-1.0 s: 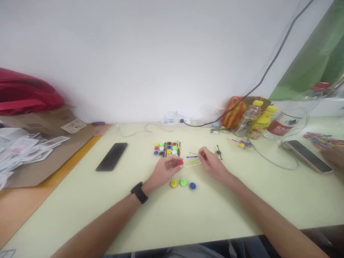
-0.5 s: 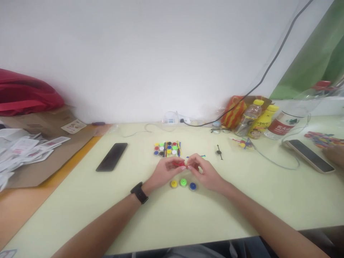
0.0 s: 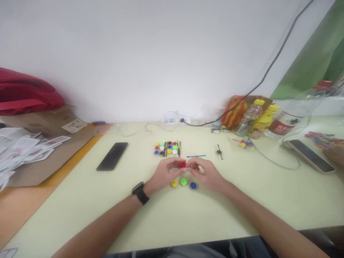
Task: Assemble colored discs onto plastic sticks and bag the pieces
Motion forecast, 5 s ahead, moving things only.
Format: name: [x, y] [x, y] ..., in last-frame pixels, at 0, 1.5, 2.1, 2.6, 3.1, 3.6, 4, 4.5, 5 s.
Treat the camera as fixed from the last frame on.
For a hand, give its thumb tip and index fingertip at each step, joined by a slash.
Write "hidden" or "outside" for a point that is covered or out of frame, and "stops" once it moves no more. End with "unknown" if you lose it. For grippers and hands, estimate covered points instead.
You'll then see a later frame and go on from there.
red plastic stick: [184, 166] [187, 167] [185, 165] [186, 165] [189, 167] [189, 171] [189, 169] [187, 167] [184, 160]
left hand: [187, 170]/[188, 164] [186, 169]/[184, 164] [184, 167]/[182, 164] [184, 167]/[182, 163] [187, 171]/[187, 166] [187, 171]/[187, 166] [187, 171]/[187, 166] [185, 168]/[185, 164] [181, 163]/[180, 159]
right hand: [189, 169]/[188, 170] [196, 160]/[192, 149] [195, 163]/[200, 170] [198, 173]/[211, 176] [197, 182]/[211, 177] [192, 170]/[204, 172] [191, 168]/[201, 170] [195, 164]/[199, 142] [197, 158]/[204, 179]

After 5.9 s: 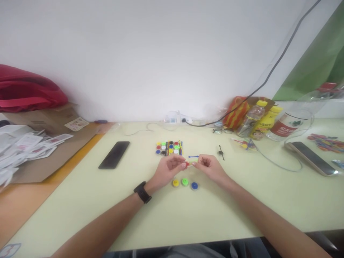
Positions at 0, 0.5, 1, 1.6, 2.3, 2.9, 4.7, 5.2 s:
red disc: [187, 164] [189, 166] [187, 165] [187, 164] [188, 166] [198, 158] [218, 151] [218, 151]
red plastic stick: [189, 165] [191, 169] [188, 167] [189, 168] [189, 168] [199, 160] [218, 150] [218, 150]
right hand: [192, 163]/[204, 168] [191, 164]/[203, 169] [192, 167]/[192, 159] [193, 164]/[202, 171] [191, 169]/[191, 166] [199, 159]/[199, 163] [199, 164]/[196, 166] [198, 166]/[196, 168]

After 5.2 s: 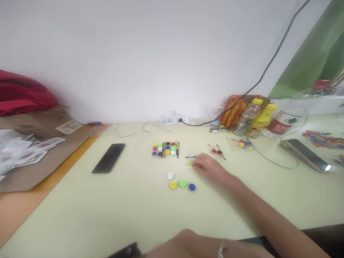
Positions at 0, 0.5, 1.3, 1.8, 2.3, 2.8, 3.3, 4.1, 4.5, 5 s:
white disc: [170, 176] [170, 176] [177, 169] [179, 166] [181, 168] [181, 171] [184, 169] [181, 164] [177, 159] [176, 158]
white plastic stick: [189, 166] [189, 165] [194, 160] [184, 164] [183, 170] [183, 171] [183, 173] [182, 168] [179, 161] [178, 161]
right hand: [195, 167]/[194, 170] [196, 167]/[194, 169] [198, 162]/[197, 164] [193, 163]/[188, 162] [189, 171]/[186, 173] [189, 172]/[188, 173] [191, 164]/[189, 163] [192, 162]/[199, 171] [194, 159]/[200, 167] [200, 164]/[197, 165]

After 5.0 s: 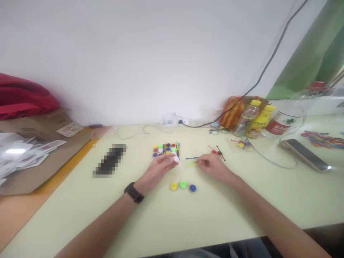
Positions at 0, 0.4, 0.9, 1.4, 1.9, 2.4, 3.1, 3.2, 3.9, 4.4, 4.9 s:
white disc: [176, 159] [175, 158] [172, 155] [173, 155] [172, 155] [173, 155] [177, 159] [178, 160] [195, 159] [204, 157] [213, 156]
white plastic stick: [178, 162] [176, 159] [174, 155] [174, 154] [174, 153] [174, 154] [178, 159] [179, 159] [193, 157] [203, 156] [213, 155]
yellow disc: [174, 186] [174, 186] [174, 186] [174, 186] [173, 189] [174, 189] [183, 175] [183, 175] [183, 175] [185, 177] [186, 178]
yellow plastic stick: [191, 164] [192, 161] [182, 182] [181, 182] [181, 185] [182, 186] [189, 171] [191, 168] [200, 156] [213, 151] [199, 171]
left hand: [175, 159]/[176, 156] [174, 158]/[175, 155] [171, 155]/[171, 153] [171, 155]/[171, 153] [171, 155]/[171, 154] [171, 155]/[172, 153] [175, 159]/[175, 158] [176, 160]/[176, 159] [189, 180]/[189, 165] [192, 192]/[199, 186] [185, 192]/[190, 174]
right hand: [200, 165]/[197, 166] [199, 164]/[199, 166] [186, 186]/[187, 182] [185, 186]/[187, 187] [185, 187]/[187, 187] [186, 187]/[187, 188] [197, 174]/[193, 172] [198, 168]/[194, 169] [197, 161]/[198, 163] [215, 155]/[214, 156] [198, 186]/[201, 181]

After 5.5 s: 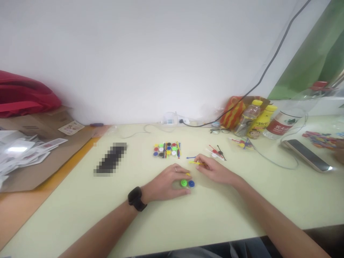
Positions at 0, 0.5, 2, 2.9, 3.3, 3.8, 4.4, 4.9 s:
yellow disc: [188, 174] [185, 170] [183, 169] [182, 166] [182, 167] [185, 168] [184, 165] [185, 165]
yellow plastic stick: [196, 163] [194, 158] [192, 154] [184, 167] [182, 168] [184, 170] [185, 170] [186, 166]
left hand: [190, 194]/[195, 182] [187, 180]/[190, 172] [184, 171]/[185, 168] [184, 171]/[185, 165] [183, 170]/[185, 166] [184, 169]/[187, 166] [183, 166]/[184, 164] [184, 169]/[183, 165]
right hand: [197, 167]/[197, 167] [199, 159]/[193, 158] [200, 156]/[198, 158] [191, 169]/[189, 171] [190, 170]/[188, 172] [192, 165]/[190, 165] [196, 160]/[193, 152] [192, 164]/[197, 168]

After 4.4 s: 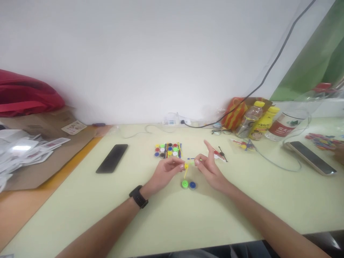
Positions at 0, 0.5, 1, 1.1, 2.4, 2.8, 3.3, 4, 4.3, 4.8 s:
right hand: [197, 161]/[195, 153] [194, 165]/[198, 169] [193, 167]/[191, 163] [192, 169]/[189, 164] [191, 171]/[186, 159] [194, 168]/[193, 162] [192, 171]/[187, 159] [200, 159]/[210, 175] [191, 172]/[194, 170] [193, 170]/[193, 154]

